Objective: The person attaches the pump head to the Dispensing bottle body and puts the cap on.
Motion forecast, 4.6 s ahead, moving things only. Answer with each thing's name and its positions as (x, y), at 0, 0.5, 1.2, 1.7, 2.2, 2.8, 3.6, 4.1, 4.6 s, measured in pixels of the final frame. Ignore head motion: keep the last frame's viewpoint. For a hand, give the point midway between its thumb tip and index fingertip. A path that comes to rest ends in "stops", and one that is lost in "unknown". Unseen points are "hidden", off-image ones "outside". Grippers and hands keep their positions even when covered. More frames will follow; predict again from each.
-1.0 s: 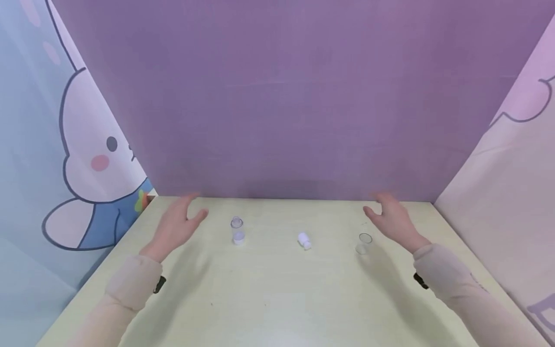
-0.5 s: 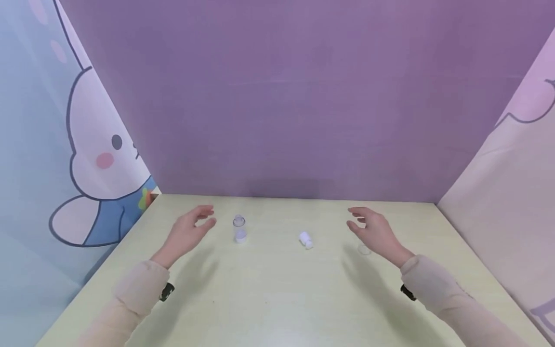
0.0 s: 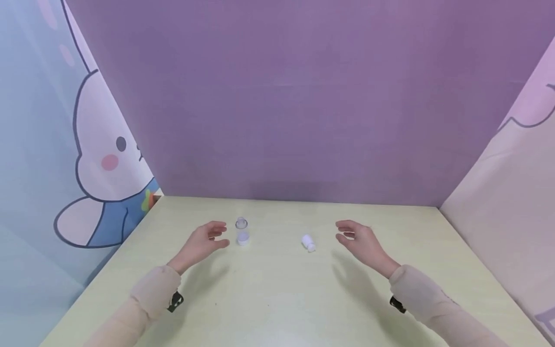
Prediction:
left hand: (225, 232) (233, 231) (238, 229) (243, 235) (244, 236) (244, 237) (244, 238) stops
right hand: (335, 230) (329, 237) (314, 241) (307, 243) (306, 242) (306, 242) (306, 240) (310, 237) (309, 235)

